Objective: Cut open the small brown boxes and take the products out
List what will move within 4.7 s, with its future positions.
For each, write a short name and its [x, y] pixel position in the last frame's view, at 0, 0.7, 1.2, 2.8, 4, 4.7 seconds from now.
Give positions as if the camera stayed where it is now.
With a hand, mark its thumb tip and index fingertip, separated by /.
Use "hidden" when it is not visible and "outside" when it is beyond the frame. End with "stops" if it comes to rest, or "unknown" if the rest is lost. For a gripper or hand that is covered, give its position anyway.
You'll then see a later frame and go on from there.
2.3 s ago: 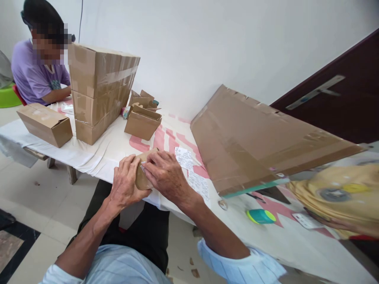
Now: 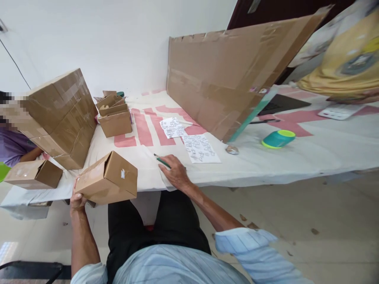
small brown cardboard box: [108, 179] [109, 180] [123, 178] [123, 179] [119, 174] [119, 176]
left hand: [81, 193]/[79, 174] [84, 192]/[82, 176] [110, 195]/[102, 177] [113, 194]/[104, 173] [108, 195]/[96, 164] [110, 194]/[98, 166]
right hand: [160, 165]/[156, 160] [134, 182]/[124, 176] [173, 169]/[171, 165] unknown

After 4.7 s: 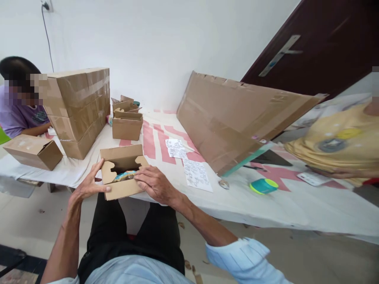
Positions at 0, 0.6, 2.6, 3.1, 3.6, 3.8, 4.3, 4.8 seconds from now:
small brown cardboard box: [124, 173] [130, 174] [132, 170] stops
colorful printed product pouch: [126, 175] [126, 175] [136, 139] [133, 135] [134, 138] [134, 127] [143, 117] [140, 103]
left hand: [110, 187]/[104, 158] [111, 188]/[105, 159] [122, 141]/[119, 137] [125, 138]/[121, 133] [126, 142]/[122, 132] [123, 133]/[118, 127] [125, 127]/[120, 111] [126, 114]/[114, 104]
right hand: [139, 181]/[135, 182] [143, 172]/[146, 171] [157, 121]/[156, 121] [145, 134]/[146, 139] [145, 139]/[149, 143] [151, 134]/[152, 135] [160, 122]/[167, 127] [161, 113]/[167, 112]

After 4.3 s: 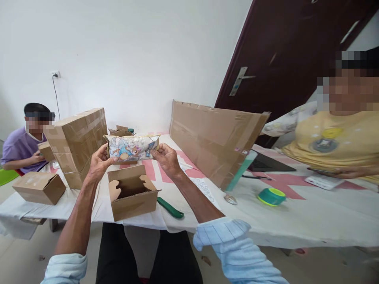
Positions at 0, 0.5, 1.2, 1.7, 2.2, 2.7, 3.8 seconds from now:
small brown cardboard box: [133, 195] [133, 195] [133, 195] [133, 195] [133, 195] [136, 192] [119, 163]
colorful printed product pouch: [133, 148] [129, 139] [131, 159] [127, 160] [124, 159] [124, 159] hidden
left hand: [120, 158]/[115, 145] [119, 148]/[109, 141] [126, 162]/[120, 159] unknown
right hand: [148, 150]/[156, 153] [146, 144]/[153, 142] [143, 162]/[145, 162] [137, 162]/[138, 163] [137, 162]/[138, 163] [153, 180]/[150, 179] [145, 177]/[144, 177]

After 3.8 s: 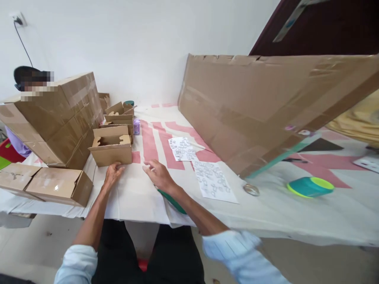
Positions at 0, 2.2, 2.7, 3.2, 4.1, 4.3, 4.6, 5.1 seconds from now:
small brown cardboard box: [112, 148] [114, 133] stops
green utility knife: [172, 201] [143, 123] [142, 122] [142, 121] [171, 187] [168, 188] [169, 189] [172, 193]
left hand: [124, 168]/[122, 165] [127, 154]/[128, 151] [128, 154]/[127, 150] [129, 155]/[127, 148] [129, 155]/[126, 144] [131, 149]/[128, 145] [130, 147]/[127, 143] [144, 156]/[143, 154]
right hand: [143, 167]/[142, 166] [140, 124]/[139, 127] unknown

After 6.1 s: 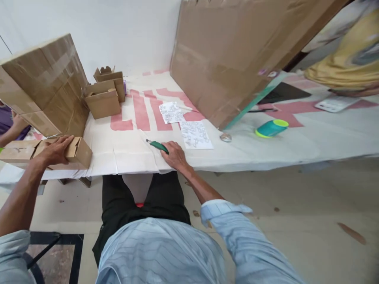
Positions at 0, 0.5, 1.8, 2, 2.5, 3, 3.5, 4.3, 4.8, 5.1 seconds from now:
small brown cardboard box: [64, 154] [106, 151] [127, 155] [128, 155] [130, 155] [134, 155] [122, 154] [118, 159] stops
green utility knife: [158, 146] [159, 146] [165, 154] [168, 155] [169, 157] [164, 150] stops
small white sticker: hidden hidden hidden hidden hidden hidden [108, 159] [113, 155] [114, 156] [116, 156]
left hand: [75, 162]/[74, 139] [119, 159]/[118, 136] [116, 172]/[101, 149] [121, 171]/[104, 151] [127, 175]/[109, 150] [122, 177]/[110, 153] [120, 175]/[104, 148] [133, 172]/[114, 145] stops
right hand: [162, 150]/[160, 146] [163, 150]/[161, 146] [164, 154]/[163, 150] [165, 155]/[164, 152] [165, 156]/[166, 156] [160, 142]/[156, 140] [132, 139]/[128, 135] [116, 149]/[120, 153] stops

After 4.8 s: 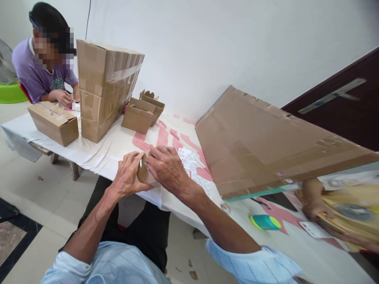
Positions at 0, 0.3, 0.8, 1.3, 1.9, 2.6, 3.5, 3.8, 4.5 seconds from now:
small brown cardboard box: [147, 169] [146, 170] [146, 170] [146, 170] [146, 170] [149, 162] [144, 156] [144, 157] [138, 158]
small white sticker: [141, 163] [142, 164] [142, 165] [143, 164] [176, 160] [230, 153] [211, 192] [209, 192] [208, 194]
left hand: [151, 189]/[148, 154] [151, 189]/[149, 154] [152, 189]/[148, 155] [151, 189]/[149, 155] [151, 188]/[149, 154] [136, 173]/[132, 146] [132, 170]/[129, 141] [131, 171]/[128, 143] [128, 172]/[121, 145]
right hand: [148, 160]/[147, 163] [150, 160]/[147, 162] [150, 162]/[147, 161] [149, 160]/[147, 161] [150, 159]/[147, 163] [235, 152]/[231, 157] [210, 193]/[208, 195] [208, 193]/[205, 195] [208, 195]/[203, 194]

